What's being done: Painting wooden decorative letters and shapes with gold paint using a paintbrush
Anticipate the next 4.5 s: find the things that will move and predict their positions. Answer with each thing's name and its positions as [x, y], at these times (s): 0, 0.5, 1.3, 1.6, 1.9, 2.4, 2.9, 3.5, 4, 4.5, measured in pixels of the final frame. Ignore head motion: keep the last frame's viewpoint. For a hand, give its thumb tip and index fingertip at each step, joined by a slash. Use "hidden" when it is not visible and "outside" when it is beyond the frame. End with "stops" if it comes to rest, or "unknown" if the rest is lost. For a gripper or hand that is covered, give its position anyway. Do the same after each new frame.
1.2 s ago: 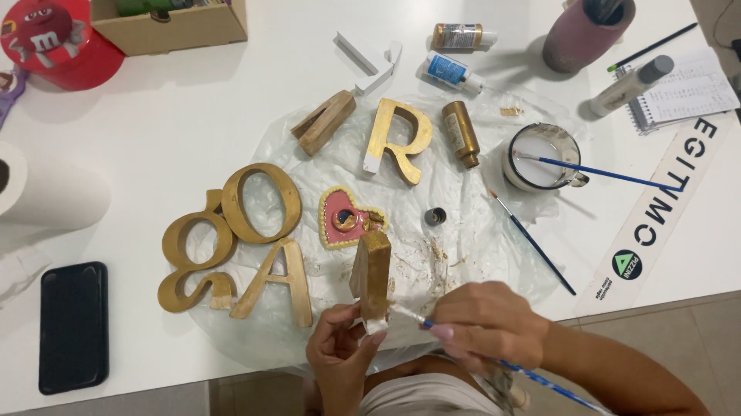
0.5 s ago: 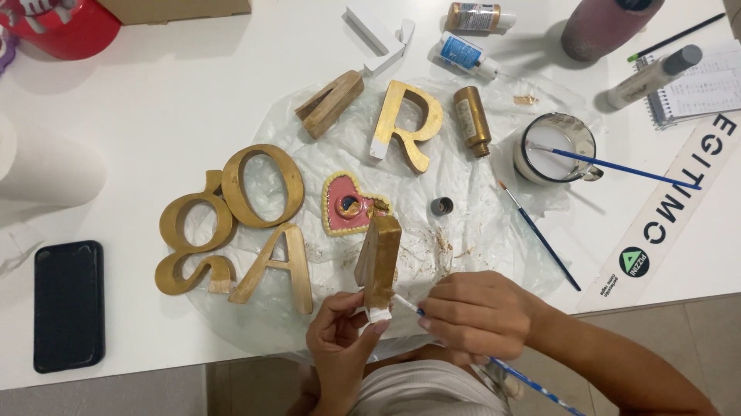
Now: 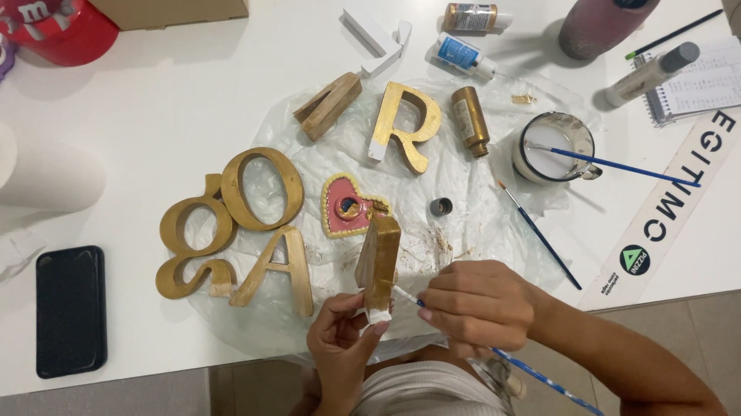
long blue paintbrush with white speckles: [496, 351] [501, 348] [506, 342] [512, 341] [520, 335] [518, 325] [513, 325] [528, 310] [547, 288] [535, 206]
right hand: [452, 330]/[428, 315] [453, 330]/[429, 310] [457, 323]/[434, 302] [458, 317]/[437, 301] [462, 305]/[438, 296] [462, 300]/[440, 288] [463, 305]/[435, 284] [463, 275]/[443, 275] [475, 263]/[453, 264] [471, 227]/[449, 230]

